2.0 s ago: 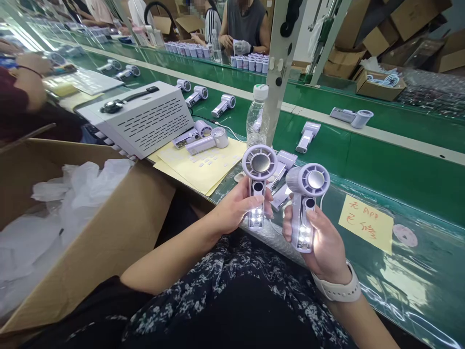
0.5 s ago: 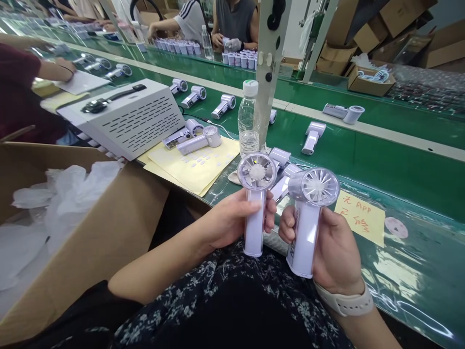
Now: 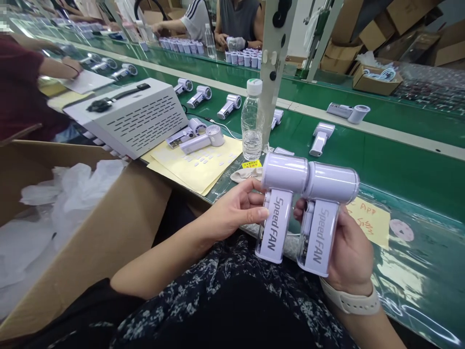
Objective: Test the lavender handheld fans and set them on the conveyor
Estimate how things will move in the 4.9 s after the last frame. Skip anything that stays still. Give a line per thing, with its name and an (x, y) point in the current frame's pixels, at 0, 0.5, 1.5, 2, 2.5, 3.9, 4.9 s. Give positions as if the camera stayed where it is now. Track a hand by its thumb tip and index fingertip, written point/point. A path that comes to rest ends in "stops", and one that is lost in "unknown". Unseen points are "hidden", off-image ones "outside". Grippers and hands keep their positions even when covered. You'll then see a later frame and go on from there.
lavender handheld fan: (278, 204) (277, 205) (270, 243) (258, 178) (232, 195) (235, 186) (205, 164)
lavender handheld fan: (325, 213) (312, 214) (323, 248) hidden hidden (254, 209) (225, 171)
white wiping cloth: (243, 175) (243, 175) (243, 175) (243, 175) (243, 175) hidden (266, 190)
left hand: (273, 213)/(271, 192) (274, 208)/(263, 198) (274, 215)/(265, 204) (252, 171)/(232, 139) (220, 161)/(232, 129) (237, 158)/(254, 169) (193, 135)/(209, 139)
right hand: (332, 199)/(313, 192) (312, 200)/(305, 197) (303, 264)/(327, 209) unknown

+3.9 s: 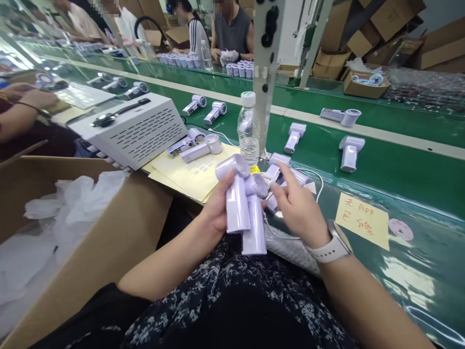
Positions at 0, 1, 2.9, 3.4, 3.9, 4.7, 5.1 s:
lavender handheld fan: (235, 192) (205, 172) hidden hidden hidden hidden hidden
lavender handheld fan: (254, 213) (224, 178) hidden hidden hidden hidden hidden
lavender handheld fan: (350, 152) (350, 152) (372, 156) (336, 142) (339, 131) (231, 169) (261, 166)
lavender handheld fan: (294, 137) (294, 137) (294, 137) (318, 134) (304, 100) (201, 180) (233, 175)
white wiping cloth: hidden (265, 195) (240, 190) (240, 190) (240, 190) hidden hidden
white charging cable: (320, 189) (320, 189) (320, 189) (320, 189) (320, 189) (306, 206) (304, 211)
left hand: (235, 165)/(252, 175) (192, 146)/(208, 148) unknown
right hand: (272, 183)/(276, 163) (252, 200)/(251, 197) (363, 170)/(367, 167) (314, 154)/(322, 150) (323, 170)/(323, 164) (256, 209)/(255, 211) (261, 220)/(260, 236)

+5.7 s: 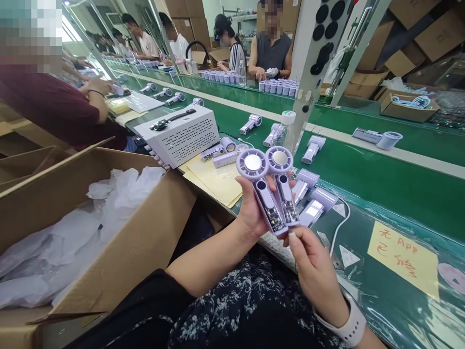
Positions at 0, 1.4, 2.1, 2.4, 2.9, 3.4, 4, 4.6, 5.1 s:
lavender handheld fan: (283, 181) (324, 200) (346, 217) (340, 220) (340, 228) (338, 225) (339, 228) (347, 233) (352, 235)
lavender handheld fan: (261, 189) (289, 192) (297, 200) (293, 202) (293, 207) (291, 203) (288, 203) (299, 211) (301, 219)
white charging cable: (336, 235) (298, 252) hidden hidden hidden hidden hidden hidden hidden
left hand: (240, 171)/(272, 192) (282, 187)/(286, 187) (311, 227)/(305, 206) (309, 228)/(305, 204) (307, 224)/(300, 209) (305, 219)/(300, 208) (300, 220)/(299, 205) (315, 234)/(300, 208) (303, 208)/(300, 210)
right hand: (290, 234)/(284, 248) (310, 211)/(308, 204) (337, 232)/(328, 220) (334, 234)/(322, 223) (338, 234)/(324, 232) (336, 233)/(322, 229) (338, 232)/(324, 230) (364, 231)/(328, 237) (367, 227)/(335, 237)

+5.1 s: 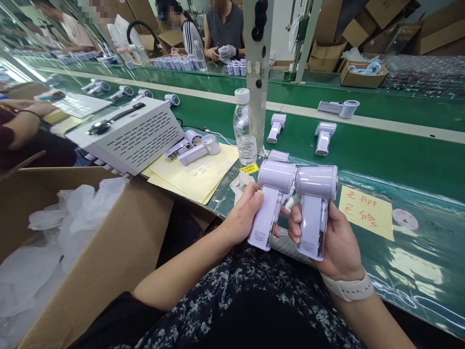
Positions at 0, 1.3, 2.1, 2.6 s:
lavender handheld fan: (315, 206) (327, 221) (323, 215) (314, 217)
lavender handheld fan: (270, 201) (271, 206) (285, 208) (280, 206)
left hand: (265, 190)/(268, 192) (279, 208)/(284, 204) (282, 212)/(278, 200) (276, 204)/(269, 203)
right hand: (326, 196)/(300, 211) (331, 203)/(313, 215) (327, 201)/(318, 191) (314, 202)/(305, 196)

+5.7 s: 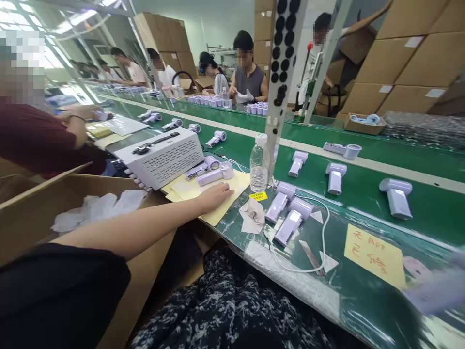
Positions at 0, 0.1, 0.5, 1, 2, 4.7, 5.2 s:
lavender handheld fan: hidden (412, 258) (339, 250) (354, 267) (235, 240) hidden hidden
lavender handheld fan: (397, 197) (397, 197) (397, 197) (397, 197) (357, 185) hidden hidden
lavender handheld fan: (335, 176) (335, 176) (335, 176) (335, 176) (340, 186) hidden hidden
translucent white plastic bag: hidden hidden hidden hidden hidden (82, 250) (56, 231)
left hand: (227, 195)/(231, 196) (228, 196)/(230, 200) (290, 232)/(283, 233) (341, 287)/(318, 272) (225, 247)/(238, 248) (86, 234)/(84, 239) (53, 211)/(49, 216)

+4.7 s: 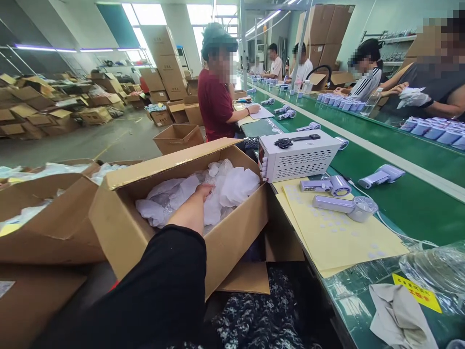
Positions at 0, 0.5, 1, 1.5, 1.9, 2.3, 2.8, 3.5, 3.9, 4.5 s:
lavender handheld fan: hidden hidden outside hidden hidden outside outside outside (284, 269) hidden
translucent white plastic bag: (211, 192) (210, 174) (285, 201) outside outside outside outside outside (284, 268) hidden
left hand: (217, 183)/(214, 184) (215, 161)/(211, 162) (298, 172)/(283, 179) outside outside outside unknown

